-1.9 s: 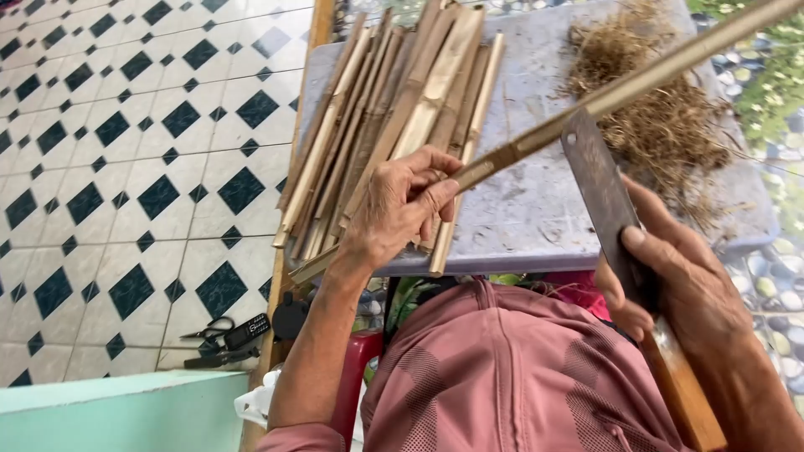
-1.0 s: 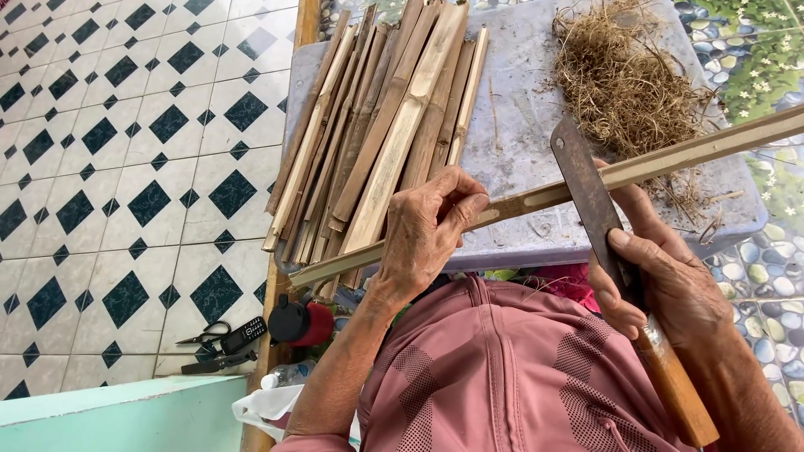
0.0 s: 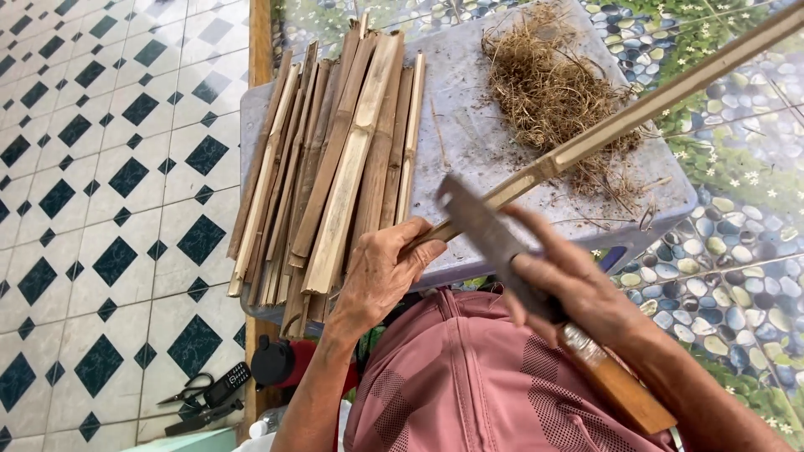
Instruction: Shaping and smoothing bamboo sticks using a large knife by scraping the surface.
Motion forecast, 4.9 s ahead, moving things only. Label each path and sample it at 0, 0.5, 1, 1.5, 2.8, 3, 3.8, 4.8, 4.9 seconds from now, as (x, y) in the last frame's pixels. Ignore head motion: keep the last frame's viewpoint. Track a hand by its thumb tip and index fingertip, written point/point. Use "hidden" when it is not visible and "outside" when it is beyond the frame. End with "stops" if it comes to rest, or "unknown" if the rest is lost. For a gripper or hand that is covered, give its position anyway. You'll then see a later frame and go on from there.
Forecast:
large knife with wooden handle: (546, 305) (544, 305) (553, 304) (590, 285) (601, 274) (612, 267) (579, 298) (606, 291) (583, 300)
long split bamboo strip: (553, 163) (486, 210) (478, 216) (467, 220) (428, 234) (429, 237) (428, 245) (413, 241) (420, 243)
left hand: (445, 247)/(433, 250) (435, 265)/(431, 257) (425, 268)/(422, 257) (418, 265)/(412, 240) (403, 262)/(399, 235) (405, 259)/(407, 221) (409, 259)/(425, 226) (412, 262)/(409, 209) (420, 263)/(420, 213)
right hand: (522, 264)/(503, 210) (519, 262)/(499, 212) (524, 261)/(496, 210) (559, 238)/(525, 189) (579, 227)/(554, 169) (595, 224)/(579, 157) (551, 250)/(524, 206) (581, 237)/(564, 224) (549, 251)/(542, 250)

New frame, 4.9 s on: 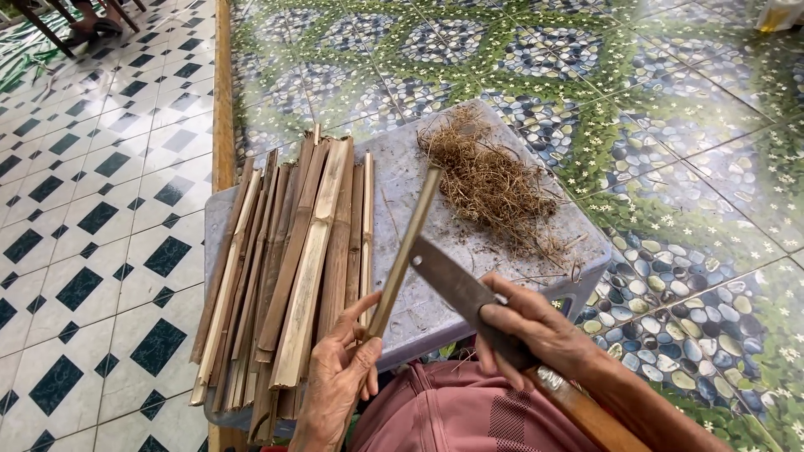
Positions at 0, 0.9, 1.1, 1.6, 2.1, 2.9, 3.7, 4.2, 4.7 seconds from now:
large knife with wooden handle: (521, 354) (488, 380) (508, 355) (503, 359) (516, 343) (570, 296) (532, 326) (503, 358) (539, 318)
long split bamboo strip: (378, 321) (392, 331) (387, 333) (379, 335) (377, 338) (369, 341) (391, 338) (380, 330) (367, 334)
left hand: (380, 340)/(375, 294) (397, 345)/(388, 317) (391, 342)/(393, 315) (382, 342)/(385, 315) (374, 353)/(379, 325) (365, 360)/(369, 321) (381, 358)/(397, 328) (373, 349)/(377, 318) (357, 358)/(364, 317)
right hand: (486, 314)/(481, 313) (443, 345)/(434, 350) (471, 320)/(454, 313) (460, 319)/(448, 311) (481, 307)/(467, 295) (547, 248)/(530, 240) (501, 287)/(485, 246) (463, 328)/(441, 287) (503, 279)/(483, 249)

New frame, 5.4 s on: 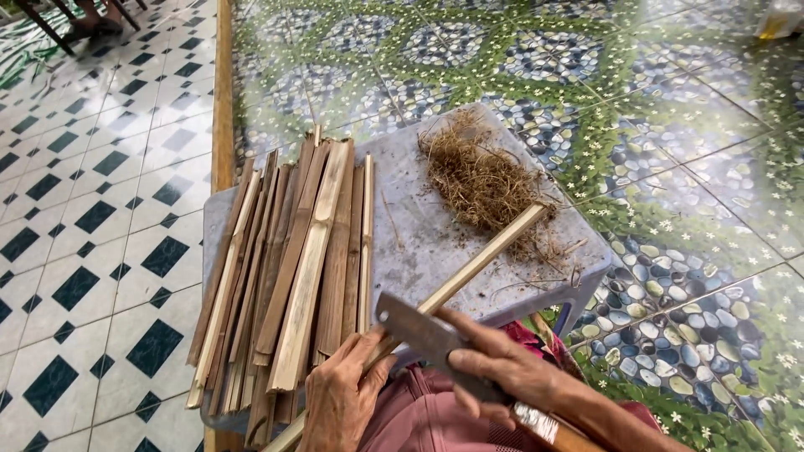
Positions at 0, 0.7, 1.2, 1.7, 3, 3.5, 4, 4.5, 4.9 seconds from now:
large knife with wooden handle: (496, 392) (508, 377) (518, 370) (578, 307) (481, 362) (557, 295) (477, 413) (473, 394) (499, 351)
long split bamboo strip: (396, 336) (392, 335) (400, 328) (376, 342) (387, 319) (337, 326) (85, 424) (274, 323) (342, 353)
left hand: (394, 358)/(385, 319) (390, 358)/(383, 316) (390, 356)/(386, 315) (375, 367)/(371, 323) (374, 363)/(363, 317) (320, 372)/(312, 328) (137, 387)/(122, 372) (254, 343)/(261, 314) (357, 357)/(361, 313)
right hand: (458, 358)/(430, 309) (463, 341)/(430, 298) (476, 333)/(445, 289) (546, 263)/(535, 236) (446, 329)/(429, 288) (529, 252)/(514, 215) (439, 385)/(410, 348) (433, 358)/(406, 318) (476, 312)/(460, 281)

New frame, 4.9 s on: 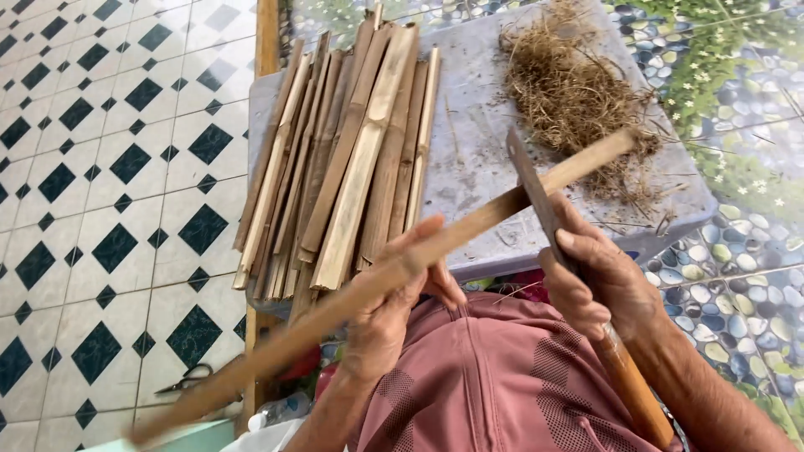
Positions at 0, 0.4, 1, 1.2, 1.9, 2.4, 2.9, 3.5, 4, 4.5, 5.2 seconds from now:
large knife with wooden handle: (584, 291) (620, 276) (574, 312) (623, 289) (549, 343) (670, 264) (624, 264) (583, 297) (677, 247) (601, 299) (643, 250)
long split bamboo strip: (408, 264) (536, 227) (477, 240) (473, 241) (456, 259) (426, 261) (400, 236) (449, 237) (421, 245) (431, 242) (359, 228)
left hand: (424, 270)/(434, 224) (465, 330)/(474, 260) (443, 297)/(441, 244) (433, 300)/(433, 249) (433, 306)/(429, 257) (406, 302)/(399, 247) (407, 243)/(404, 221) (431, 244)/(437, 223) (405, 246)/(414, 228) (420, 260)/(422, 224) (366, 250)/(357, 215)
right hand: (563, 244)/(551, 206) (594, 224)/(582, 171) (550, 277)/(527, 205) (602, 249)/(584, 181) (515, 313)/(490, 244) (653, 212)/(640, 144) (608, 202)/(589, 178) (550, 254)/(524, 201) (665, 189)/(642, 153) (572, 252)/(554, 196) (623, 186)/(614, 154)

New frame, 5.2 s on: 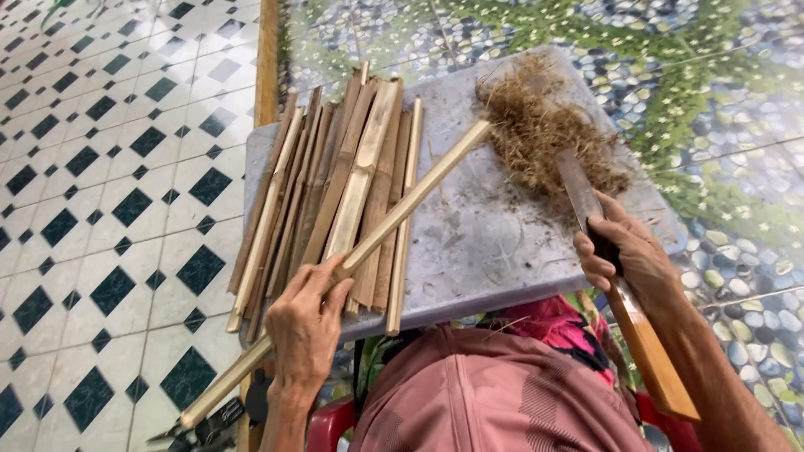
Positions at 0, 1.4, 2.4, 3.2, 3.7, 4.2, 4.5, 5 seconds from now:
large knife with wooden handle: (616, 279) (570, 304) (489, 286) (481, 280) (508, 255) (542, 224) (510, 246) (510, 250)
long split bamboo strip: (345, 266) (281, 238) (360, 201) (355, 179) stops
left hand: (352, 288)/(342, 254) (274, 267)/(263, 242) (337, 235)/(316, 212) (312, 212)/(306, 194) unknown
right hand: (591, 219)/(582, 189) (546, 249)/(532, 214) (465, 263)/(453, 241) (482, 286)/(470, 263) unknown

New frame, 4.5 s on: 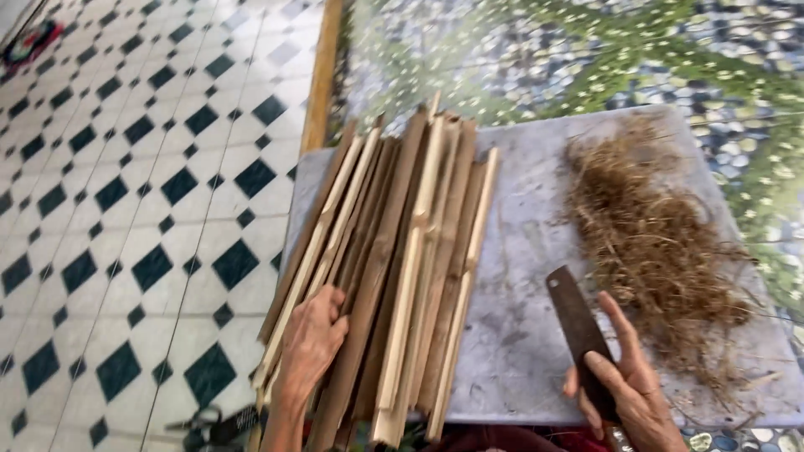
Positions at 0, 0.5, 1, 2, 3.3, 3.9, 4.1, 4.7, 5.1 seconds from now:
large knife with wooden handle: (603, 395) (601, 401) (604, 403) (602, 393) (641, 440) outside outside outside outside
wide brown split bamboo strip: hidden (338, 277) (333, 275) (346, 265) (403, 286) (508, 433) (504, 447) (517, 448) outside
left hand: (341, 319)/(341, 308) (323, 313)/(316, 299) (328, 318)/(314, 290) (346, 284)/(342, 279) (384, 338)/(381, 284) outside/(492, 440) outside outside outside
right hand: (594, 355)/(607, 296) (586, 356)/(587, 301) (588, 358)/(581, 314) (586, 356)/(580, 317) (626, 385)/(602, 334) outside outside/(613, 447) outside outside

